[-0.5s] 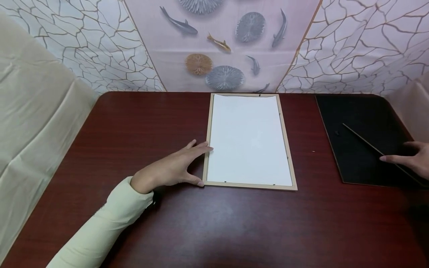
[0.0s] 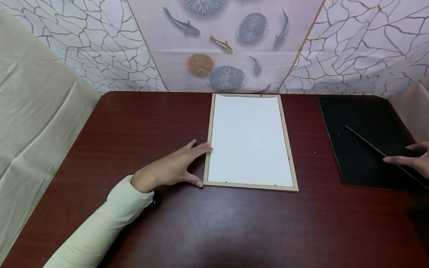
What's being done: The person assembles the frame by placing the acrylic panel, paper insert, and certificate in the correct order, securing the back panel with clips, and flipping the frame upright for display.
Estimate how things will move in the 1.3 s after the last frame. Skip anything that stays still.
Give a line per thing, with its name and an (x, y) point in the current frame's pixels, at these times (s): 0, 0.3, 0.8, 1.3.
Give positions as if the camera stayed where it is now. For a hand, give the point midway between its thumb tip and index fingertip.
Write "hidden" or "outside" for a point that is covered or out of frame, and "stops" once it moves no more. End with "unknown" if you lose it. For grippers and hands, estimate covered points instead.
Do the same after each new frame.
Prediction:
black back panel with stand: (369, 140) (368, 141) (355, 141) hidden

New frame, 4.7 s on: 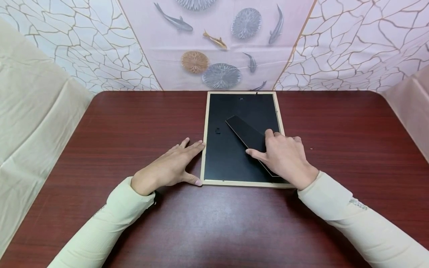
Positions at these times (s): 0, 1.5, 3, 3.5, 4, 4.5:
right hand: (263, 148) (289, 163) (299, 168) (293, 164) (279, 164) (278, 162)

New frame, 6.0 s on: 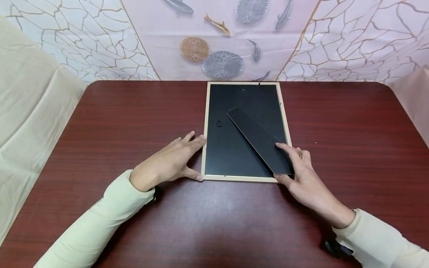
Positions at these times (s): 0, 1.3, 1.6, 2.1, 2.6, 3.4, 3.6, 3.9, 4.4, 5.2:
right hand: (279, 159) (286, 122) (280, 109) (279, 109) (280, 112) (282, 111) (281, 108) (275, 97) (266, 86) (268, 88)

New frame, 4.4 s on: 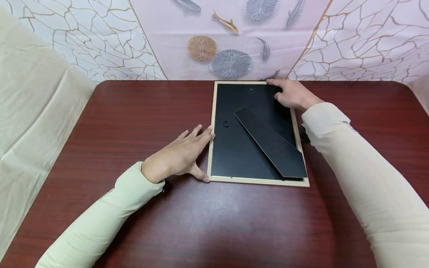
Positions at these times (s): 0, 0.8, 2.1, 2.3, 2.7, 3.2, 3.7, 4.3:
right hand: (275, 86) (277, 87) (275, 90) (268, 93) (238, 128) (225, 153) stops

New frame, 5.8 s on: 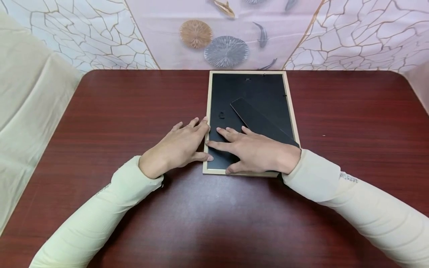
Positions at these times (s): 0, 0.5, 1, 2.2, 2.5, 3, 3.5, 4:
light wooden picture frame: (251, 121) (251, 121) (251, 121) (251, 121) (251, 121) (252, 124) (253, 130) (243, 131)
black back panel with stand: (251, 121) (251, 121) (251, 121) (251, 121) (251, 121) (252, 123) (253, 129) (243, 130)
left hand: (215, 144) (215, 145) (215, 144) (215, 142) (217, 142) (234, 160) (236, 162) (208, 152)
right hand: (222, 157) (222, 152) (222, 150) (221, 146) (253, 100) (268, 81) (265, 82) (271, 92)

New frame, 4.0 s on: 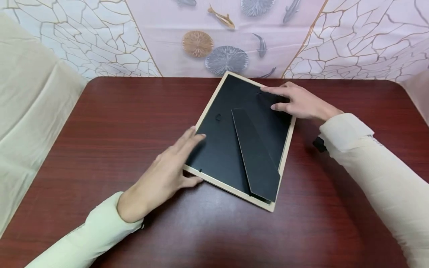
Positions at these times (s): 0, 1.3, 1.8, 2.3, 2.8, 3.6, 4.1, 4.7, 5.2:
light wooden picture frame: (243, 136) (241, 110) (248, 98) (255, 93) (258, 97) (257, 96) (261, 97) (261, 98) (259, 110)
black back panel with stand: (243, 136) (242, 111) (248, 99) (256, 95) (259, 101) (257, 101) (261, 102) (262, 102) (258, 115)
left hand: (208, 157) (196, 117) (199, 109) (195, 96) (185, 93) (188, 97) (189, 107) (183, 83) (205, 72)
right hand: (270, 98) (269, 106) (248, 126) (255, 137) (260, 150) (261, 152) (376, 78) (370, 111) (336, 168)

